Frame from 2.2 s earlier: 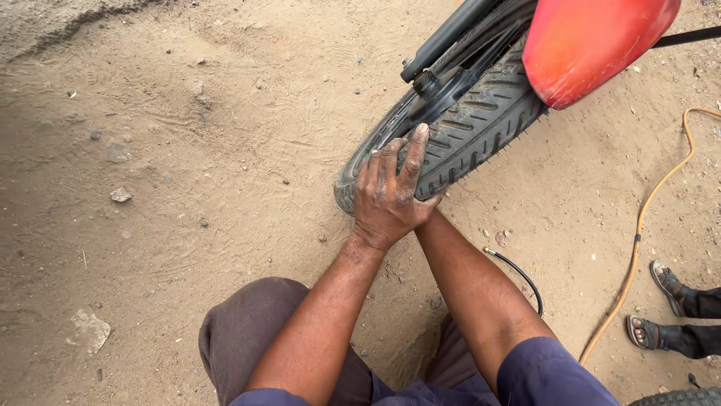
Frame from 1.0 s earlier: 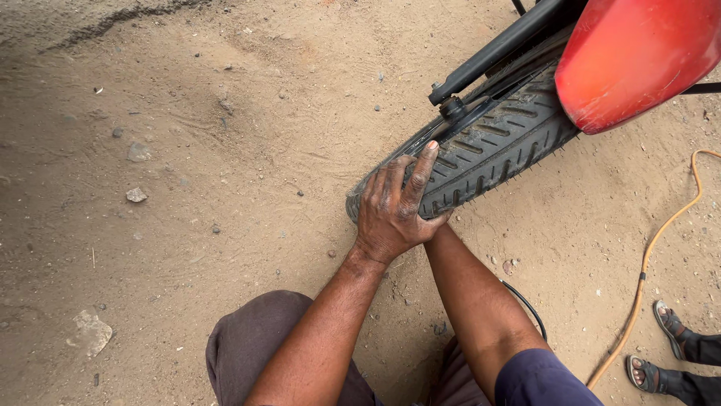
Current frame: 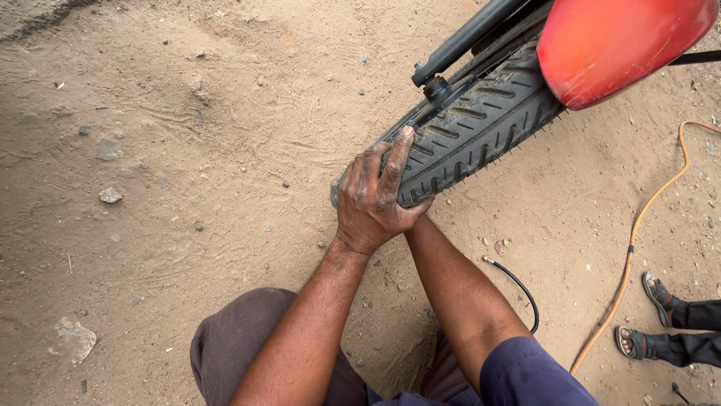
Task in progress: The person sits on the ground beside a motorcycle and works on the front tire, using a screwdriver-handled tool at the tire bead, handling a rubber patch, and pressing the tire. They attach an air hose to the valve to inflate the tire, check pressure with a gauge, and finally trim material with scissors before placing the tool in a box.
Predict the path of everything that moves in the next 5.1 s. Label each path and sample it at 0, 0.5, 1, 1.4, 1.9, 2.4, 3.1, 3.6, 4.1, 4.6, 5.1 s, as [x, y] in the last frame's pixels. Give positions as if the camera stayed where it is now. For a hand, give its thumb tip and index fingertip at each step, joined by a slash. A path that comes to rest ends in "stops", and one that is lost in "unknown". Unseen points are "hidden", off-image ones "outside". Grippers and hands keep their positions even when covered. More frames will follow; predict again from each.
motorcycle front wheel: [462, 124] [417, 184] [412, 180] [408, 165] [390, 167] [396, 158] [443, 125] [456, 128] stops
olive air hose with metal nozzle: hidden [462, 299] [429, 299] [409, 296] [410, 299] [415, 275] [418, 225] [430, 241] [426, 237] [420, 235] [420, 233]
left hand: [431, 193]/[409, 128] [419, 197]/[398, 151] [414, 191]/[387, 150] [428, 196]/[393, 136] [379, 198]/[360, 134] [400, 186]/[368, 128] [410, 185]/[365, 133] [419, 190]/[374, 143] stops
right hand: [399, 155]/[374, 148] [415, 250]/[428, 241] [392, 238]/[385, 226] [371, 206]/[372, 196] [388, 205]/[406, 175] [392, 161]/[382, 178] [371, 160]/[373, 175] [379, 157]/[380, 171] stops

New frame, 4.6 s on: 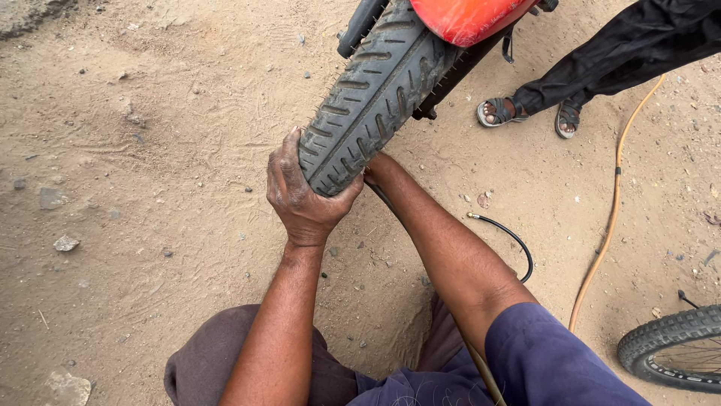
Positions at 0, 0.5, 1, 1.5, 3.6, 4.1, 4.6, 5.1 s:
motorcycle front wheel: [374, 96] [377, 97] [375, 97] [374, 98] [306, 179] [325, 147] [310, 148] [346, 159]
olive air hose with metal nozzle: [390, 208] [387, 208] [386, 205] [386, 208] [419, 268] [484, 313] stops
pressure gauge with black hose: [518, 240] [518, 240] [518, 240] [518, 240] [518, 240] [543, 251] [545, 269] [574, 257]
left hand: [358, 169]/[296, 129] [361, 167]/[295, 128] [360, 167]/[296, 129] [359, 167]/[293, 129] [339, 177]/[268, 147] [294, 189]/[243, 156] [307, 177]/[204, 140] [382, 245]/[349, 221]
right hand: [325, 144]/[330, 157] [326, 142]/[330, 155] [330, 143]/[333, 154] [323, 140]/[327, 151] [330, 146]/[331, 153] [504, 244]/[514, 243] [534, 237]/[533, 237] [601, 219]/[573, 228]

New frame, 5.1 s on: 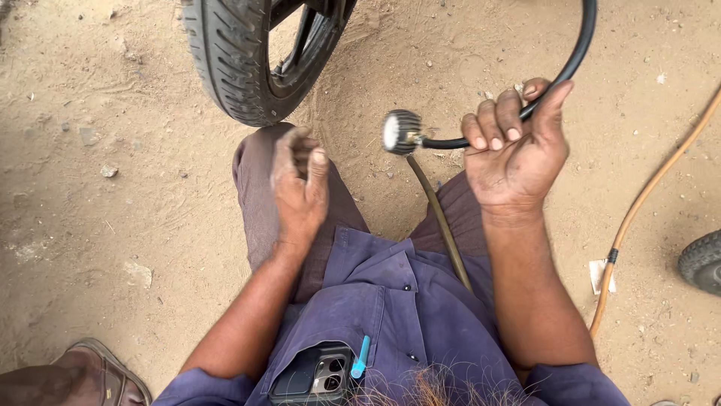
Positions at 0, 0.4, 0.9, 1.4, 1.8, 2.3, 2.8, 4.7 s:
pressure gauge with black hose: [467, 138] [205, 162] [210, 132] [194, 134] [195, 130] [208, 130] [236, 133] hidden
left hand: [325, 148]/[304, 128] [279, 175]/[264, 152] [290, 155]/[265, 135] [295, 154]/[265, 133] [293, 155]/[265, 132] [281, 160]/[260, 135] [276, 161]/[253, 134] unknown
right hand: [569, 90]/[525, 106] [387, 100]/[368, 107] [282, 56]/[276, 37] [297, 66]/[294, 52] [290, 74]/[287, 62] [293, 93]/[289, 77] [299, 92]/[299, 55] [328, 193]/[326, 187]

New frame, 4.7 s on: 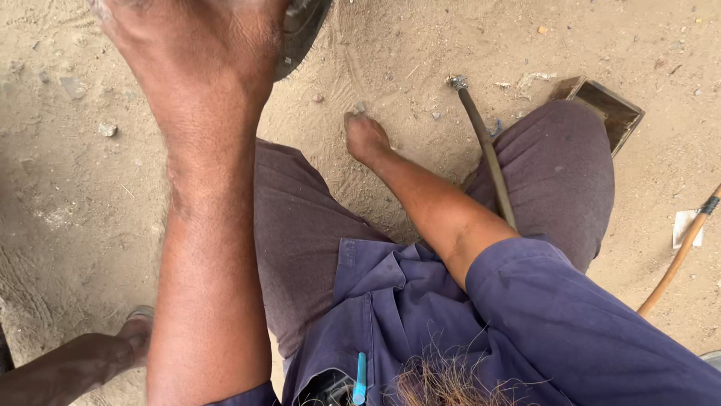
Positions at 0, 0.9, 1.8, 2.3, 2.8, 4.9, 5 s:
right hand: [354, 134]/[350, 127] outside outside outside outside outside outside

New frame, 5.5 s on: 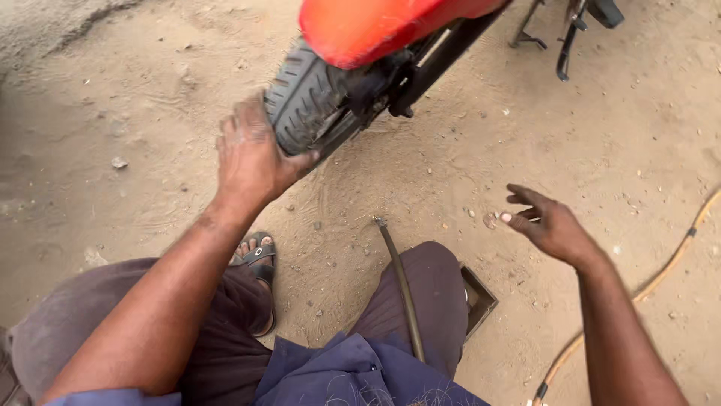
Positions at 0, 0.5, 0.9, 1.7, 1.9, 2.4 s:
motorcycle front wheel: [327, 96] [396, 138] [385, 144] [385, 145] [386, 145] [390, 152]
left hand: [313, 164]/[255, 97] [345, 223]/[344, 166] [356, 224]/[349, 192] [364, 228]/[345, 194] [372, 229]/[352, 183] [362, 230]/[339, 199]
right hand: [505, 218]/[512, 186] [367, 231]/[393, 201] [354, 262]/[381, 224] [347, 304]/[352, 282] stops

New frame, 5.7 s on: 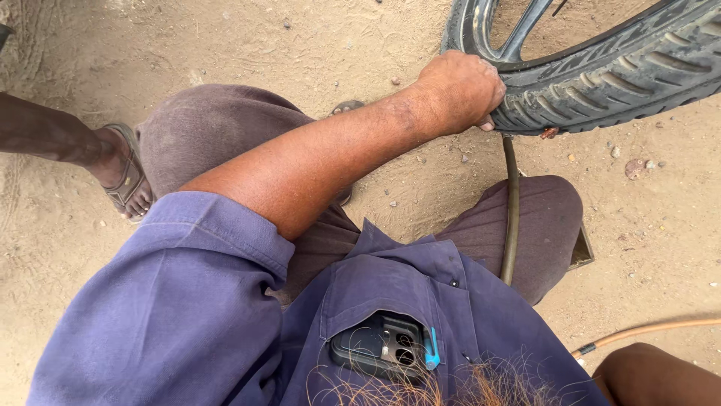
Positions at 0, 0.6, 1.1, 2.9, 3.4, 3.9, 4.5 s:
motorcycle front wheel: [586, 62] [590, 71] [579, 42] outside outside outside outside
olive air hose with metal nozzle: [513, 209] [513, 209] [513, 209] [511, 231] [530, 226] stops
left hand: [489, 130]/[481, 95] [481, 131]/[467, 105] [485, 148]/[479, 97] unknown

